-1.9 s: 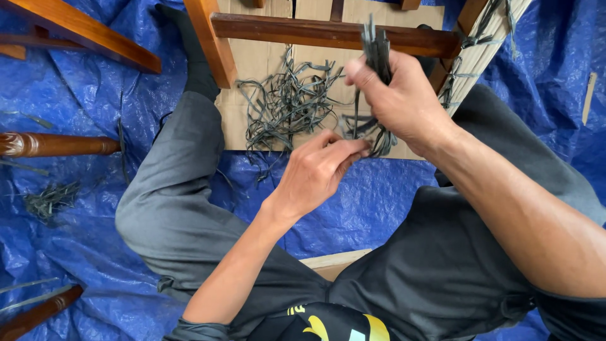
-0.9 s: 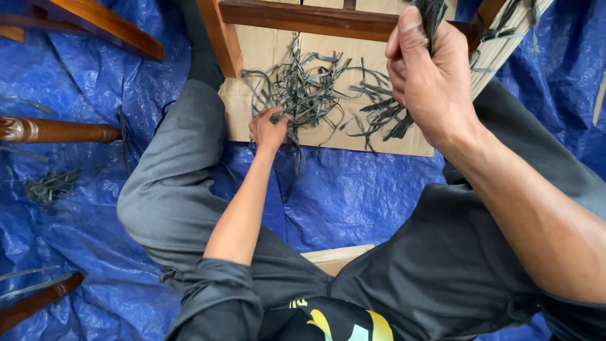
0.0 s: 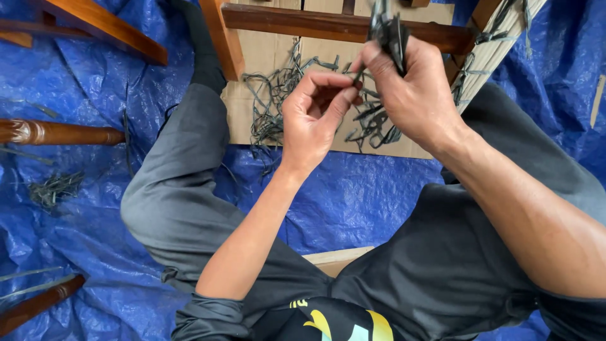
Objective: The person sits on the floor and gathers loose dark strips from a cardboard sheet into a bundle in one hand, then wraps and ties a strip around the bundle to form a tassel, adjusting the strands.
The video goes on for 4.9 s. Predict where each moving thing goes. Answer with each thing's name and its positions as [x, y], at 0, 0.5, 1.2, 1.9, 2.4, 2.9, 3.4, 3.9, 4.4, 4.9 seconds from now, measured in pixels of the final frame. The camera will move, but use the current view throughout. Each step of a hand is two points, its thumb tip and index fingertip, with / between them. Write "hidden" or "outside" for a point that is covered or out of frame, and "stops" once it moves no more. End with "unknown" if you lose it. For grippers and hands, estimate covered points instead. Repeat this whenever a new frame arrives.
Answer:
bundle of dark strips: [388, 71] [445, 58] [421, 63] [377, 77] [397, 58] [396, 61] [409, 70] [404, 69] [432, 63] [431, 63]
loose dark strip: hidden hidden [302, 121] [326, 93] [331, 65] [357, 37] hidden hidden hidden hidden
left hand: [349, 92]/[345, 83] [302, 160]/[299, 158] [288, 113]/[298, 95] [324, 100]/[332, 86] [324, 71]/[336, 71] [360, 58]/[357, 26] [403, 138]/[399, 98] [372, 77]/[373, 45] [314, 55]/[326, 51] [377, 102]/[381, 87]
right hand: [361, 50]/[357, 71] outside/[446, 41] [393, 23]/[403, 41] [343, 85]/[346, 88] [375, 43]/[368, 58] [367, 53]/[372, 75] [400, 28]/[401, 76] [371, 71]/[386, 92] [407, 12]/[411, 68] [410, 28]/[401, 71]

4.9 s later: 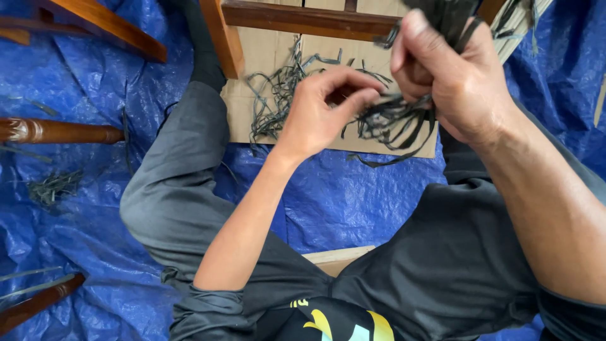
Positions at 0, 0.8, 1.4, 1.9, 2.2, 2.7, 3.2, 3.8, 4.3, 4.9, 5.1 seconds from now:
bundle of dark strips: [431, 62] [441, 61] [394, 88] [427, 64] [437, 59] [472, 59] [522, 41] [529, 35] [411, 84] [395, 91] [398, 94]
loose dark strip: hidden hidden [313, 64] [366, 99] [368, 99] hidden hidden hidden hidden hidden hidden
left hand: [376, 101]/[379, 86] [286, 121]/[287, 117] [289, 88]/[291, 79] [326, 141]/[328, 133] [322, 142]/[324, 135] [322, 135]/[328, 119] [366, 107]/[364, 90] [369, 125]/[372, 118] [324, 111]/[325, 92] [333, 143]/[334, 124] [337, 145]/[337, 124]
right hand: [409, 25]/[400, 69] outside/[425, 45] [370, 65]/[357, 88] [435, 1]/[403, 15] outside/[427, 14] outside/[473, 34] [518, 7]/[492, 47] [523, 7]/[497, 45] [393, 50]/[399, 81] [383, 33]/[364, 57] [378, 40]/[371, 64]

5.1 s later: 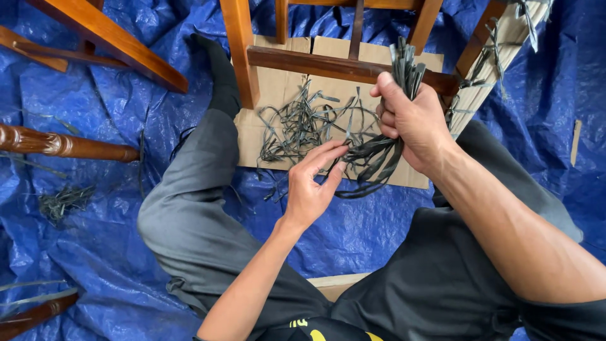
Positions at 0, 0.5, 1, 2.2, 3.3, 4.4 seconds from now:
bundle of dark strips: [398, 123] [390, 108] [404, 104] [421, 111] [429, 101] [361, 116]
left hand: [342, 165]/[343, 147] [335, 144]/[342, 128] [342, 132]/[340, 115] [381, 166]/[379, 170] [284, 188]/[278, 184] [338, 122]/[334, 108]
right hand: [382, 78]/[375, 97] [380, 80]/[377, 111] [405, 60]/[395, 92] [432, 44]/[420, 69] [425, 48]/[415, 83] [349, 133]/[345, 121]

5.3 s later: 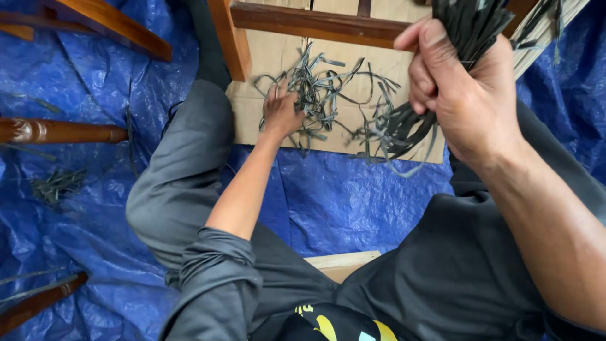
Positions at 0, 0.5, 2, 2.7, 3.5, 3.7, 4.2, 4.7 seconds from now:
bundle of dark strips: [443, 81] [406, 95] [519, 67] [476, 79] [417, 92] [399, 105] [409, 90] [525, 64]
loose dark strip: hidden hidden hidden [333, 76] [350, 107] [340, 93] [369, 112] hidden
left hand: [304, 113]/[300, 98] [300, 103]/[304, 75] [358, 98]/[361, 87] [343, 115]/[342, 96] [358, 166]/[360, 138] [349, 150]/[351, 122] [375, 149]/[382, 124] [362, 164]/[367, 161]
right hand: [429, 26]/[404, 50] [389, 54]/[400, 99] [526, 19]/[508, 65] [457, 48]/[472, 80] [425, 50]/[397, 68] [387, 77]/[366, 93] [382, 82]/[376, 96] [574, 13]/[524, 57]

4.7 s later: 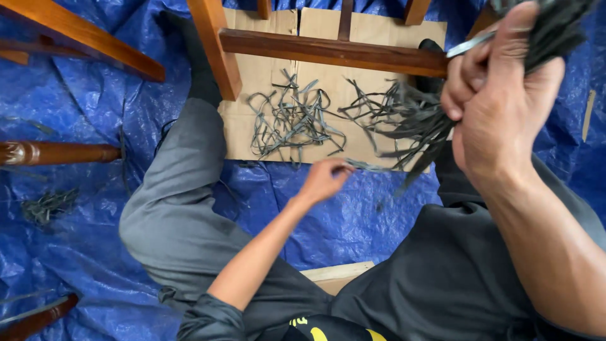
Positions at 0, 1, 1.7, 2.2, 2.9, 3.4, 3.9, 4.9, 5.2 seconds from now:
bundle of dark strips: [483, 76] [414, 91] [373, 108] [424, 77] [360, 110] [375, 106] [426, 78] [531, 34] [509, 35]
loose dark strip: hidden [312, 87] [337, 117] [258, 133] [307, 97] hidden hidden hidden hidden
left hand: [347, 172]/[352, 169] [302, 107]/[302, 95] [329, 115]/[343, 121] [245, 104]/[244, 113] [288, 81]/[300, 80] [327, 103]/[333, 105] [405, 122]/[354, 74] [340, 79]/[338, 76] [328, 82]/[328, 79]
right hand: [520, 29]/[483, 69] [390, 79]/[406, 75] [346, 95]/[347, 108] [410, 45]/[399, 73] [338, 123]/[333, 100] [352, 133]/[363, 116] [418, 61]/[399, 93] [518, 23]/[505, 60] [498, 19]/[483, 62]

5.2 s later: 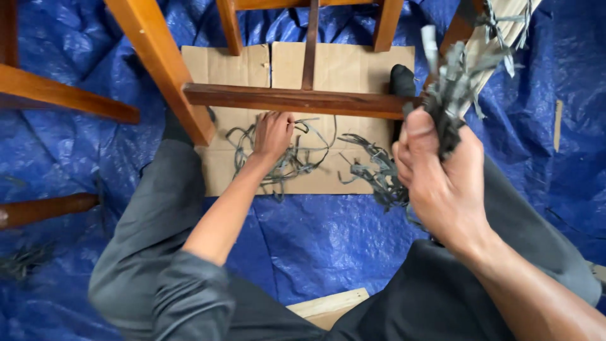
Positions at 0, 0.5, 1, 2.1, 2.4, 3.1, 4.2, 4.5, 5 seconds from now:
bundle of dark strips: [431, 128] [328, 154] [363, 163] [348, 178] [355, 167] [367, 152] [370, 147] [382, 152] [354, 164]
loose dark strip: hidden [280, 166] [215, 151] [297, 218] [303, 209] [291, 182] [284, 204] [287, 207] [324, 166]
left hand: [291, 124]/[290, 121] [272, 171]/[264, 166] [194, 153]/[200, 148] [299, 207]/[298, 207] [315, 226]/[308, 225] [290, 192]/[292, 193] [289, 169]/[294, 176] [288, 170]/[298, 171] [323, 175]/[326, 177]
right hand: [416, 116]/[411, 150] [301, 163]/[314, 139] [328, 142]/[332, 161] [329, 139]/[310, 156] [344, 121]/[312, 120] [349, 115]/[332, 126] [345, 124]/[331, 148] [382, 112]/[361, 141] [322, 149]/[321, 160]

